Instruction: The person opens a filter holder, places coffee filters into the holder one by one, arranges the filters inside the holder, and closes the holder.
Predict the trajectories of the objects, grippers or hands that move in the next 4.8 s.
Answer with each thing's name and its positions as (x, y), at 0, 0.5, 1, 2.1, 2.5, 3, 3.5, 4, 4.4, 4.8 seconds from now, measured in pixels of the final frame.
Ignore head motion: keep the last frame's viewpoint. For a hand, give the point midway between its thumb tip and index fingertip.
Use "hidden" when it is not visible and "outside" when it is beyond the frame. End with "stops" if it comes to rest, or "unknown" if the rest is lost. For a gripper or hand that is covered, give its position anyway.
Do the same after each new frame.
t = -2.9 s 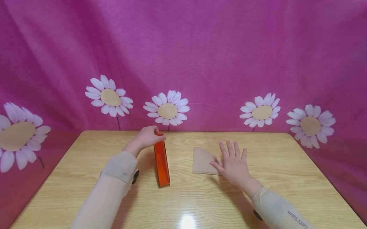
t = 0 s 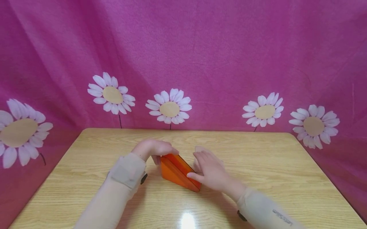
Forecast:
left hand: (179, 154) (177, 155) (173, 153) (174, 164) (172, 164) (173, 164) (173, 164) (172, 164) (170, 165) (170, 167)
right hand: (193, 161) (185, 171) (185, 170) (175, 157) (168, 154) (169, 155) (170, 154) (171, 154) (173, 153) (174, 153)

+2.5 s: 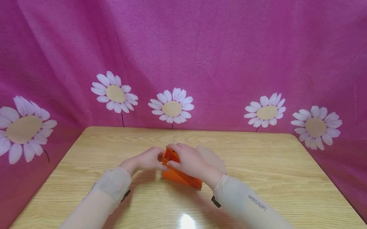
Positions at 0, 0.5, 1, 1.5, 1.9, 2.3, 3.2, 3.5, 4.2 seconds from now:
left hand: (174, 163) (174, 163) (175, 163) (174, 163) (172, 164) (172, 166) (171, 165) (169, 165) (166, 166)
right hand: (170, 153) (171, 154) (173, 153) (173, 153) (175, 152) (177, 152) (184, 151) (187, 151) (195, 152)

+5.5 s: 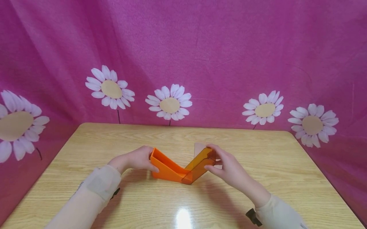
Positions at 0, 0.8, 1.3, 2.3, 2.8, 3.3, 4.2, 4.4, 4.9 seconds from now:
right hand: (206, 154) (214, 160) (216, 162) (222, 152) (211, 151) (211, 159) (211, 153) stops

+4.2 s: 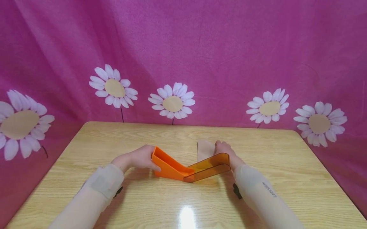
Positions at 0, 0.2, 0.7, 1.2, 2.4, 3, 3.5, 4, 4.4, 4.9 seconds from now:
brown paper coffee filter: (206, 151) (207, 150) (206, 149) (207, 148) (209, 148) (212, 143) (215, 138) (215, 133) (210, 130) (197, 129)
right hand: (214, 152) (214, 151) (215, 151) (215, 150) (216, 151) (219, 146) (223, 140) (222, 134) (218, 131) (206, 131)

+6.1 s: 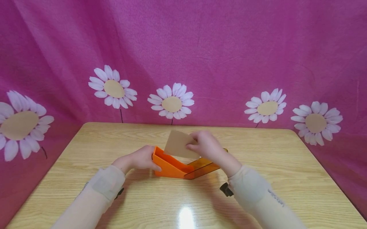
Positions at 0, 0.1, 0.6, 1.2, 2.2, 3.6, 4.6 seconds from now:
brown paper coffee filter: (181, 145) (179, 146) (177, 150) (174, 154) (171, 156) stops
right hand: (190, 146) (189, 147) (187, 150) (186, 153) (182, 159) (179, 160) (181, 158)

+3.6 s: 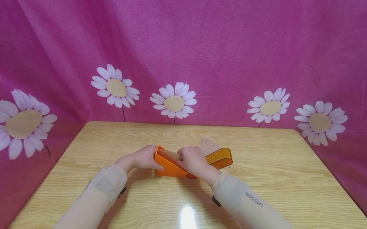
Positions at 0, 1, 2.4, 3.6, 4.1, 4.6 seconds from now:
right hand: (181, 160) (183, 158) (218, 152) unknown

